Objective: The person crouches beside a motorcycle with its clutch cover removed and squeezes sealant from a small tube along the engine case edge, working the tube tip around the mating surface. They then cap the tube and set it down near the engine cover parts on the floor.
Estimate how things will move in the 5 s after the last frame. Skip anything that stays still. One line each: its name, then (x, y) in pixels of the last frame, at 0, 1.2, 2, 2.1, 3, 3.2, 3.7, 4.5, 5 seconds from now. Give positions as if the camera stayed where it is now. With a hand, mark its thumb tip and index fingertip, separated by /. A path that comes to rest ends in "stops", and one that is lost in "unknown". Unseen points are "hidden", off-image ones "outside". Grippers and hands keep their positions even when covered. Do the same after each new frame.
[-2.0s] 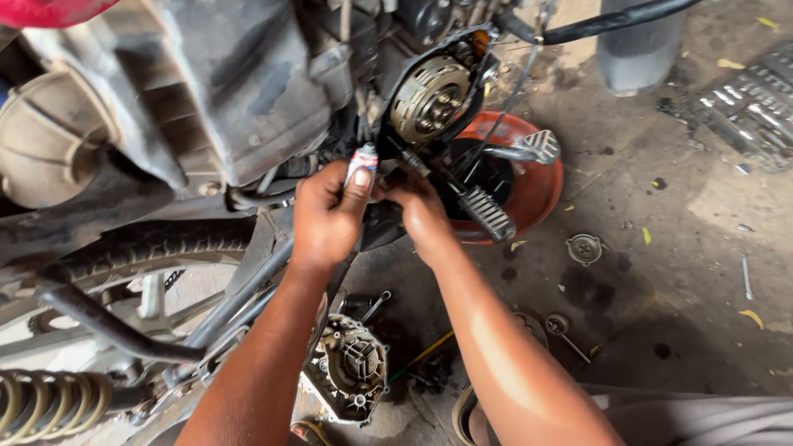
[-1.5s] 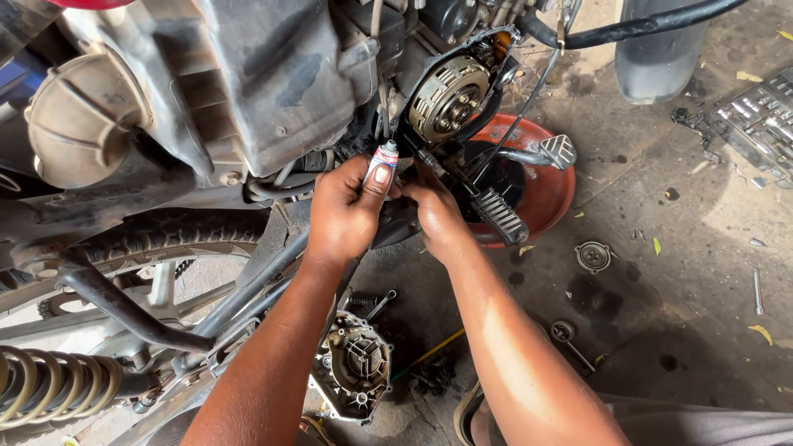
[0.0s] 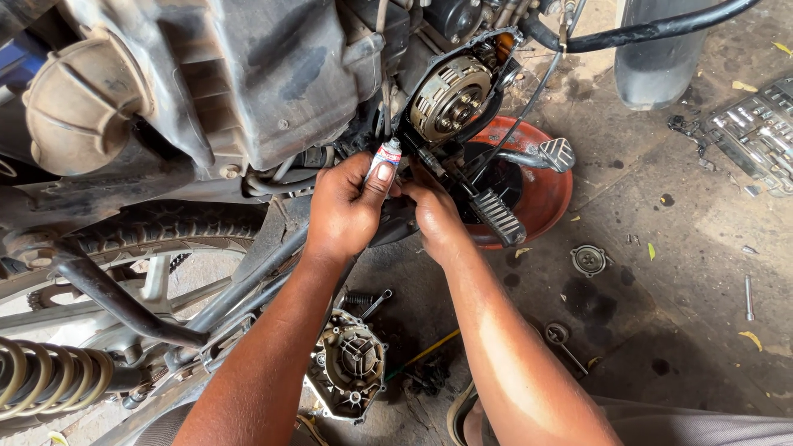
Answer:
small white sealant tube with red and blue label: (385, 160) (383, 161) (384, 162) (383, 162) (379, 165) (378, 167) (377, 171) stops
left hand: (390, 165)/(388, 182) (390, 165)/(386, 179) (389, 165)/(390, 173) (388, 166)/(391, 170) (384, 171)/(384, 182) (385, 171)/(385, 182) (383, 174)/(380, 189) (380, 179)/(377, 194) (378, 179)/(374, 196)
right hand: (406, 184)/(409, 154) (406, 177)/(400, 156) (412, 182)/(401, 167) (418, 181)/(410, 168) (431, 188)/(421, 174) (428, 183)/(420, 174) (426, 182)/(411, 169) stops

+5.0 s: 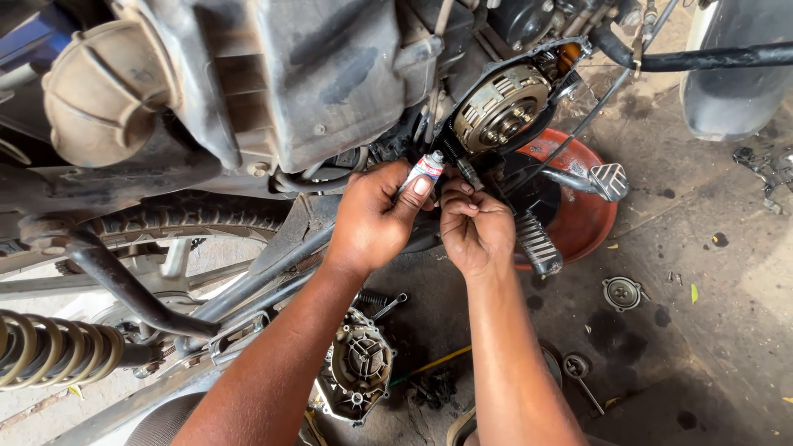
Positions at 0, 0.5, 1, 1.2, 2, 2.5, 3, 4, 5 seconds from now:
small white sealant tube with red and blue label: (425, 173) (425, 172) (426, 175) (425, 175) (425, 174) (424, 175) (425, 175) (433, 179) (418, 159)
left hand: (429, 178)/(421, 196) (431, 180)/(421, 196) (431, 181)/(419, 197) (431, 180)/(421, 195) (433, 178)/(429, 186) (434, 179)/(427, 188) (434, 178)/(428, 189) (436, 185)/(426, 196) (422, 162)/(423, 185)
right hand: (469, 182)/(457, 172) (469, 182)/(458, 172) (469, 181)/(461, 171) (469, 182)/(464, 172) (477, 181)/(475, 175) (478, 180)/(477, 175) (475, 175)/(474, 174) (451, 197)/(455, 153) (460, 171)/(445, 144)

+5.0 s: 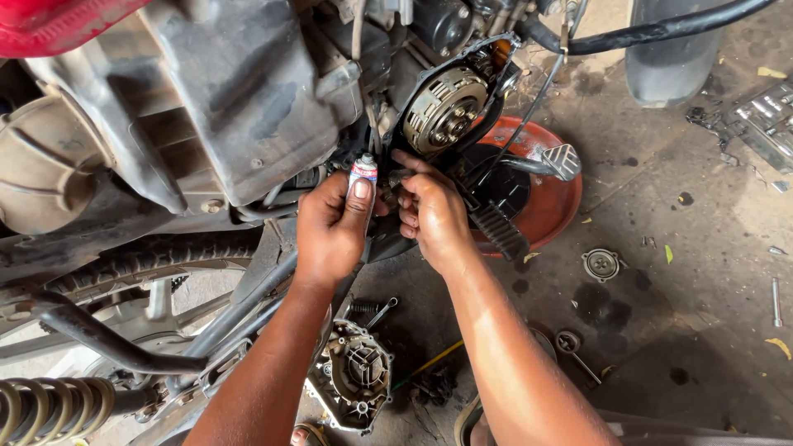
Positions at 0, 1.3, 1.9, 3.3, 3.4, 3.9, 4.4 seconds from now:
right hand: (410, 182)/(394, 157) (402, 196)/(392, 148) (400, 192)/(396, 153) (399, 187)/(386, 164) (397, 182)/(386, 155) (395, 177)/(383, 154) (391, 178)/(382, 155)

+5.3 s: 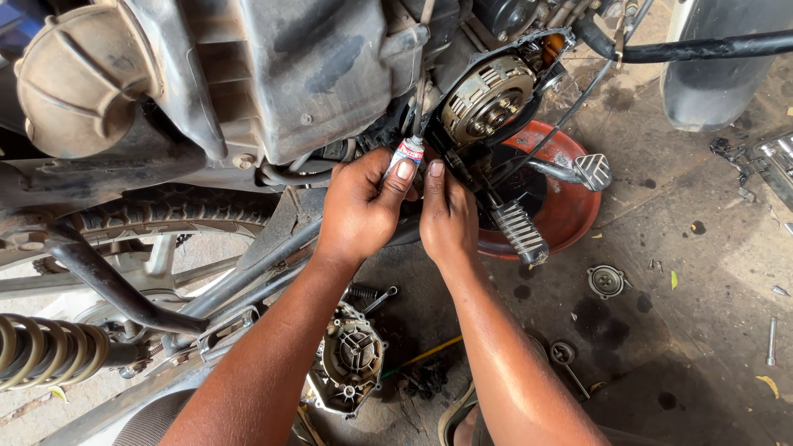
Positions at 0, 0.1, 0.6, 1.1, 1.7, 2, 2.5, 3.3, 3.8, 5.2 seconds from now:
right hand: (435, 164)/(418, 180) (436, 163)/(417, 172) (434, 165)/(417, 177) (435, 166)/(418, 183) (436, 167)/(419, 155) (435, 171)/(419, 190) (435, 171)/(419, 179) (487, 159)/(427, 139) (418, 199)/(426, 160) (415, 192)/(412, 164)

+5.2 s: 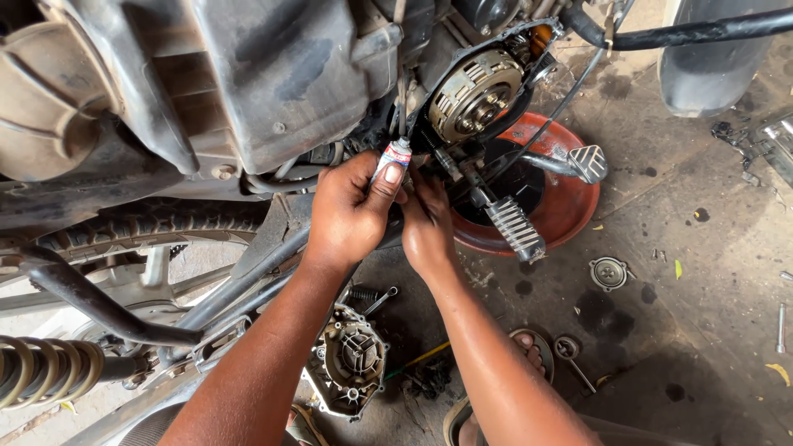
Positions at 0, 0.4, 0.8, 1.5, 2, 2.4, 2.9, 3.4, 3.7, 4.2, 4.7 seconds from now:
right hand: (410, 191)/(406, 163) (410, 192)/(406, 167) (414, 190)/(409, 167) (410, 189)/(403, 174) (414, 185)/(410, 161) (414, 189)/(408, 163) (459, 197)/(460, 170) (422, 174)/(417, 132) (442, 182)/(421, 155) (413, 193)/(419, 156) (418, 190)/(415, 144)

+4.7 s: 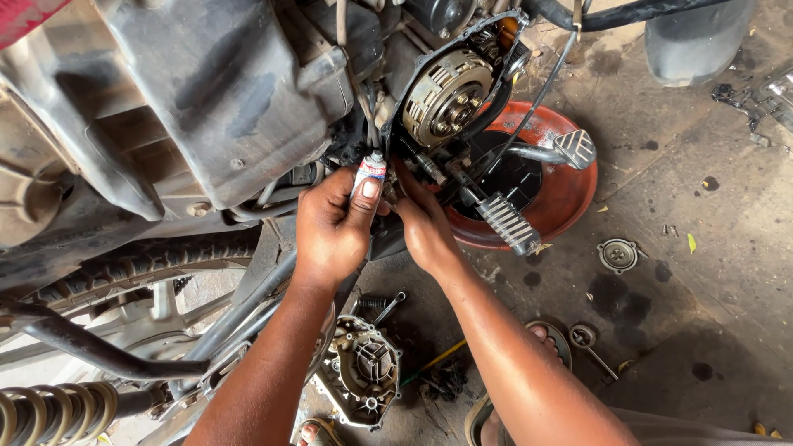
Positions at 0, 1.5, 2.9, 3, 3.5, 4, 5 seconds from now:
right hand: (402, 199)/(395, 153) (397, 198)/(390, 165) (398, 201)/(387, 171) (399, 201)/(393, 167) stops

